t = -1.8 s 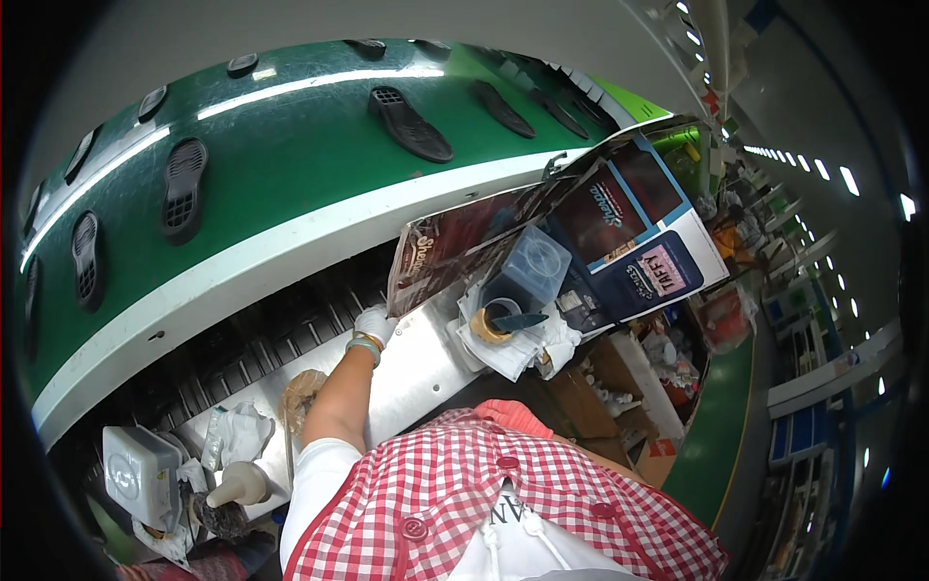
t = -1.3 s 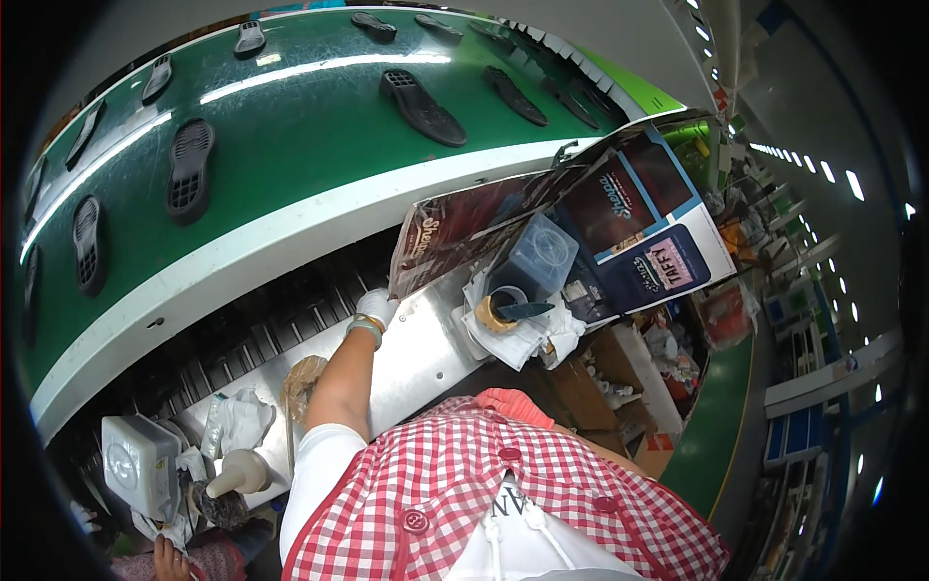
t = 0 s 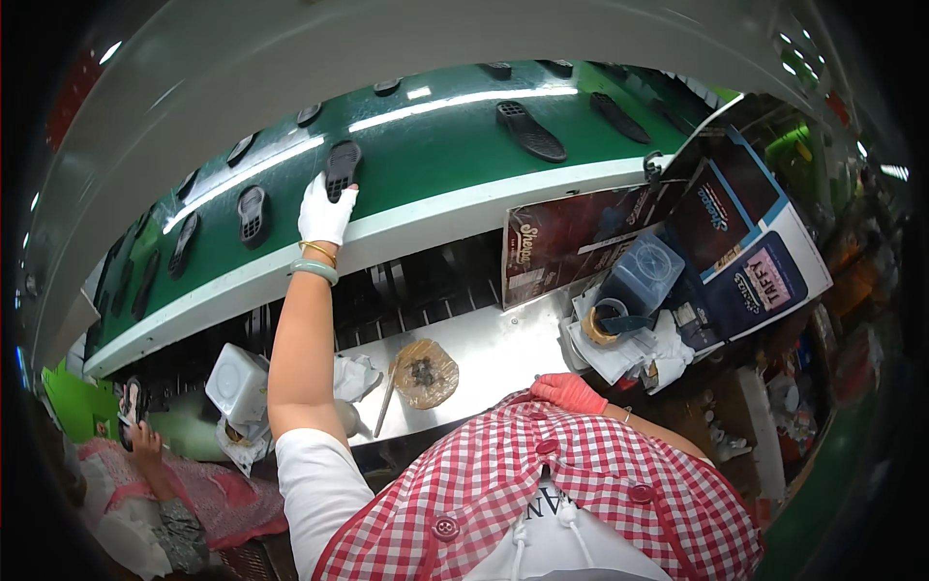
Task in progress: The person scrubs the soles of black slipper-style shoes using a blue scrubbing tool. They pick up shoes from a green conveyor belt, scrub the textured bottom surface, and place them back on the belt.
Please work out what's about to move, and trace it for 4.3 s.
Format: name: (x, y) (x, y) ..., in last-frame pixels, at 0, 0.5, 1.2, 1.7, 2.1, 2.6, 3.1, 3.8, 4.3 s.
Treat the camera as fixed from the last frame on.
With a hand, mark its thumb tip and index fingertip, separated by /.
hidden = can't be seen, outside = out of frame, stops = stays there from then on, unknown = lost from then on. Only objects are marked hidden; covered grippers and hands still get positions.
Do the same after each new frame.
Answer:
black shoe sole: (341, 168) (325, 166) (480, 326) (510, 386) (518, 358) (508, 361) (509, 355) (523, 333) (515, 327)
blue scrubbing tool: (624, 322) (624, 322) (623, 323) (626, 310) (618, 322) (621, 322) (609, 319) (580, 333) (574, 351)
left hand: (352, 186)/(321, 172) (328, 173)/(310, 172) (504, 383)/(489, 348) (511, 415)/(509, 376) (515, 363)/(522, 342) (507, 366)/(513, 345) (482, 358)/(513, 341) (484, 350)/(526, 323) (480, 346)/(516, 316)
right hand: (536, 390)/(532, 394) (642, 352)/(644, 344) (636, 319)/(637, 310) (633, 306)/(634, 299) (629, 320)/(628, 313) (634, 316)/(630, 313) (643, 305)/(632, 303) (607, 314)/(596, 310) (598, 334)/(586, 332)

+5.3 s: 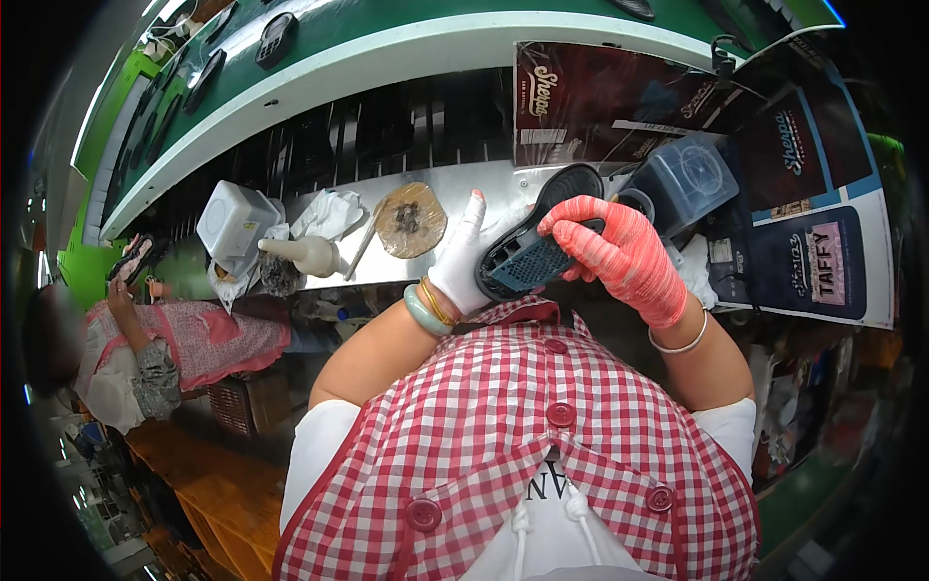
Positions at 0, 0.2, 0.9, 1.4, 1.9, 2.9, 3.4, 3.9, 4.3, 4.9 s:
black shoe sole: (534, 229) (532, 261) (546, 283) (529, 252) (482, 257) (517, 190) (520, 200) (525, 203) (516, 187) (511, 197)
blue scrubbing tool: (537, 259) (526, 259) (521, 270) (599, 246) (640, 223) (553, 221) (569, 189) (584, 164) (551, 218) (528, 257)
left hand: (469, 189)/(547, 213) (485, 191)/(555, 223) (504, 199)/(546, 248) (498, 216)/(532, 232) (450, 256)/(487, 262) (462, 217)/(525, 205) (481, 235)/(535, 212) (482, 248)/(537, 226) (466, 219)/(526, 206) (444, 206)/(512, 202)
right hand: (564, 225)/(548, 231) (543, 217)/(534, 226) (535, 235)/(527, 241) (643, 222)/(628, 227) (657, 219)/(655, 216) (598, 207)/(580, 196) (615, 181)/(597, 170) (626, 153)/(608, 148) (592, 202)/(575, 199) (566, 241)/(546, 238)

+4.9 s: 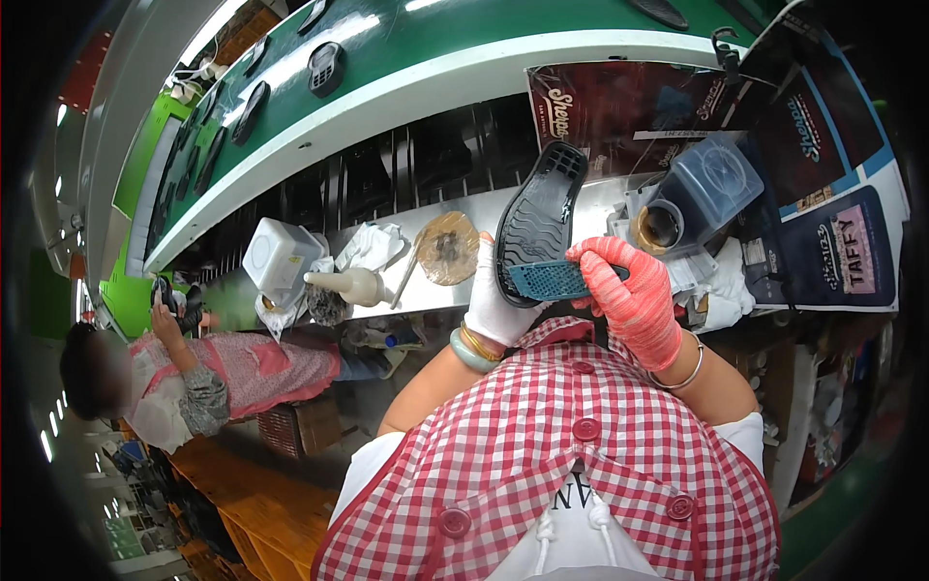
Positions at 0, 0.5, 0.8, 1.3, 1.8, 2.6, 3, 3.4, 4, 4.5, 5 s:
black shoe sole: (539, 221) (545, 266) (541, 285) (552, 294) (554, 299) (558, 290) (502, 220) (411, 253) (553, 174) (546, 143) (607, 94)
blue scrubbing tool: (555, 279) (532, 290) (522, 288) (535, 291) (564, 292) (551, 288) (659, 177) (661, 183) (684, 77) (724, 201) (660, 224)
left hand: (476, 235)/(540, 225) (497, 237)/(554, 254) (516, 253)/(553, 265) (519, 249)/(560, 281) (526, 243)/(564, 281) (528, 233)/(570, 269) (484, 268)/(507, 206) (443, 247)/(410, 154) (514, 196)/(567, 172) (473, 126)/(568, 122) (550, 88)/(620, 87)
right hand: (588, 261)/(571, 260) (557, 253)/(547, 260) (532, 253)/(531, 258) (548, 254)/(546, 263) (578, 258)/(577, 267) (593, 310)/(586, 288) (726, 191)/(711, 173) (708, 187)/(696, 178) (782, 109)/(764, 86) (765, 215)/(758, 206) (716, 231)/(698, 216)

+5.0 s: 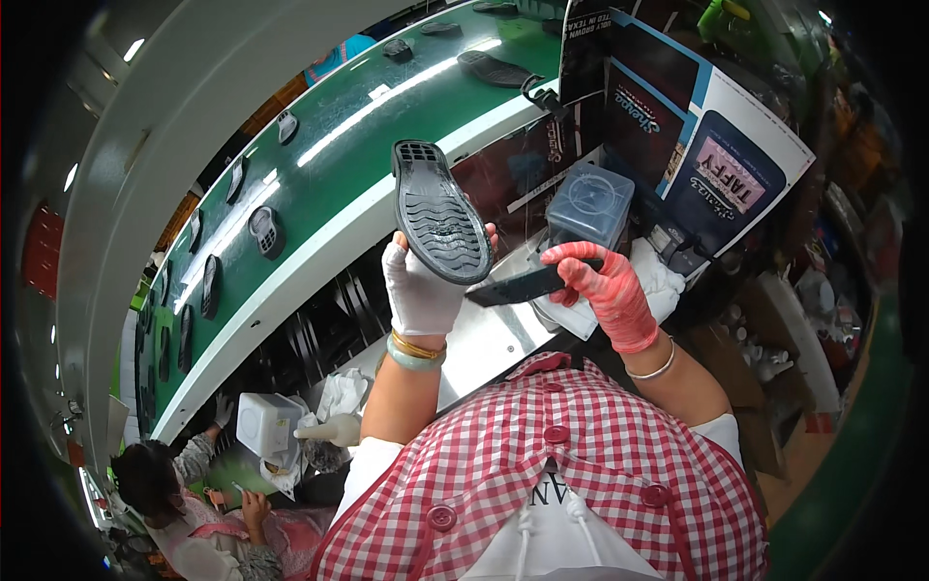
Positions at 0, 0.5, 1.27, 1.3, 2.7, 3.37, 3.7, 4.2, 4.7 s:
black shoe sole: (266, 231) (266, 231) (266, 231) (266, 231) (374, 300) (453, 349) (451, 346) (456, 321) (448, 315)
blue scrubbing tool: (523, 286) (594, 233) (766, 169) (762, 172) (586, 267) (571, 274) (550, 282) (471, 310) (467, 334)
left hand: (393, 236)/(450, 199) (400, 235)/(444, 205) (414, 243)/(438, 205) (415, 244)/(445, 206) (386, 335)/(380, 298) (432, 360)/(456, 346) (408, 360)/(447, 342) (398, 348)/(452, 316) (400, 340)/(440, 307)
right hand: (567, 265)/(553, 261) (648, 212)/(634, 210) (786, 212)/(770, 191) (791, 212)/(775, 191) (599, 256)/(599, 256) (583, 258)/(584, 260) (579, 256)/(569, 264) (491, 280)/(483, 285) (482, 308)/(474, 310)

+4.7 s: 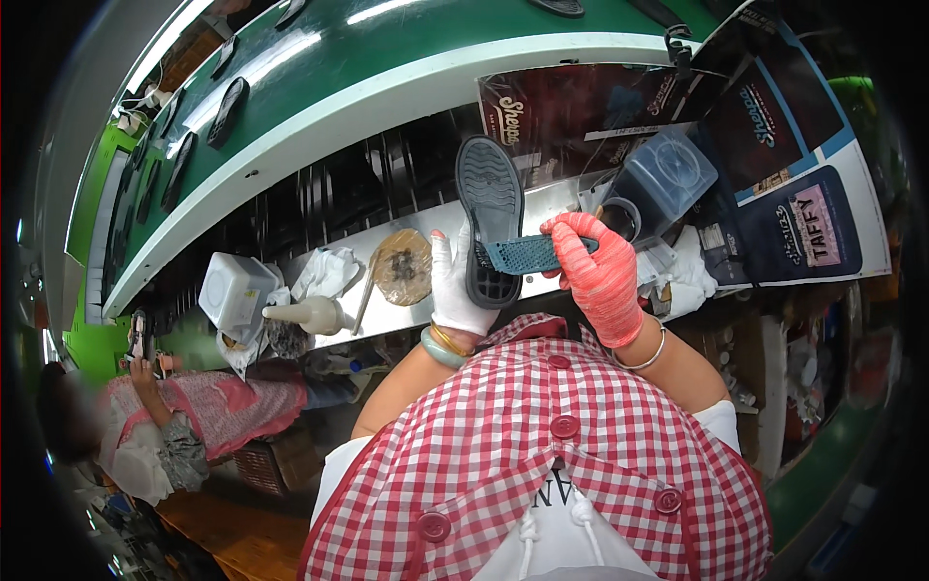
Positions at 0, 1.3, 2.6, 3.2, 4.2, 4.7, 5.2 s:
black shoe sole: (491, 221) (513, 299) (513, 293) (462, 287) (501, 222) (505, 227) (511, 238)
blue scrubbing tool: (528, 254) (508, 301) (561, 293) (624, 230) (527, 244) (532, 231) (541, 191)
left hand: (431, 232)/(489, 209) (484, 232)/(546, 258) (497, 238)/(532, 274) (420, 298)/(456, 293) (452, 265)/(507, 241) (467, 277)/(507, 248) (472, 297)/(510, 263)
right hand: (559, 231)/(544, 229) (519, 267)/(517, 275) (586, 272)/(577, 272) (637, 222)/(637, 220) (566, 224)/(547, 217) (566, 216)/(551, 208) (576, 168)/(560, 169)

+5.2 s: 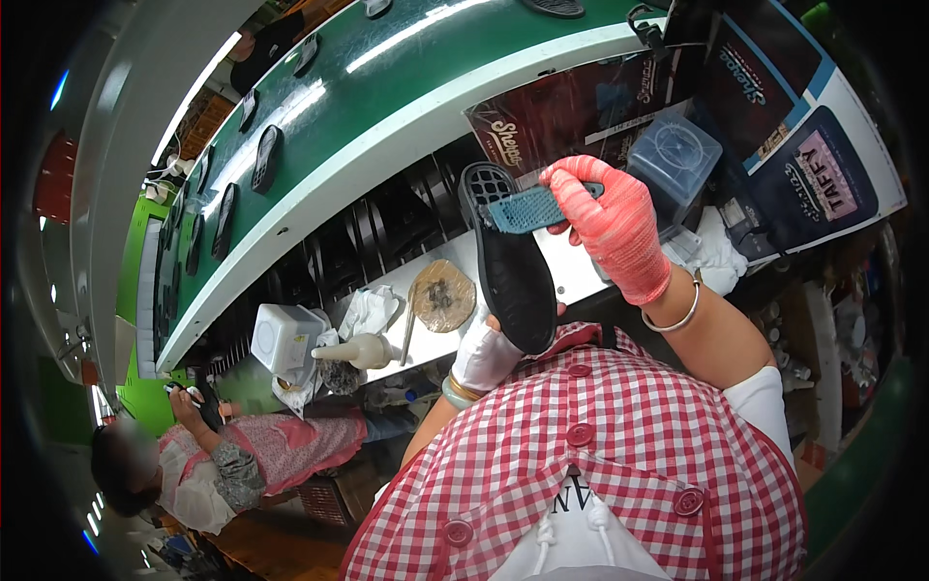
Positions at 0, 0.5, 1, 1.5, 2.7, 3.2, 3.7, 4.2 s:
black shoe sole: (509, 259) (505, 252) (504, 255) (522, 285) (538, 321) (547, 321) (535, 312) (524, 286)
blue scrubbing tool: (530, 209) (526, 266) (526, 302) (510, 324) (544, 319) (579, 320) (518, 306) (583, 234)
left hand: (490, 317)/(527, 279) (472, 296)/(525, 268) (460, 289)/(509, 269) (465, 293)/(518, 285) (497, 286)/(531, 304) (501, 279)/(542, 303) (508, 267)/(553, 289) (474, 278)/(517, 278)
right hand: (557, 180)/(546, 184) (553, 234)/(541, 238) (547, 276)/(535, 277) (521, 290)/(516, 296) (546, 294)/(546, 295) (601, 288)/(595, 294) (561, 331)/(548, 312) (647, 242)/(634, 224)

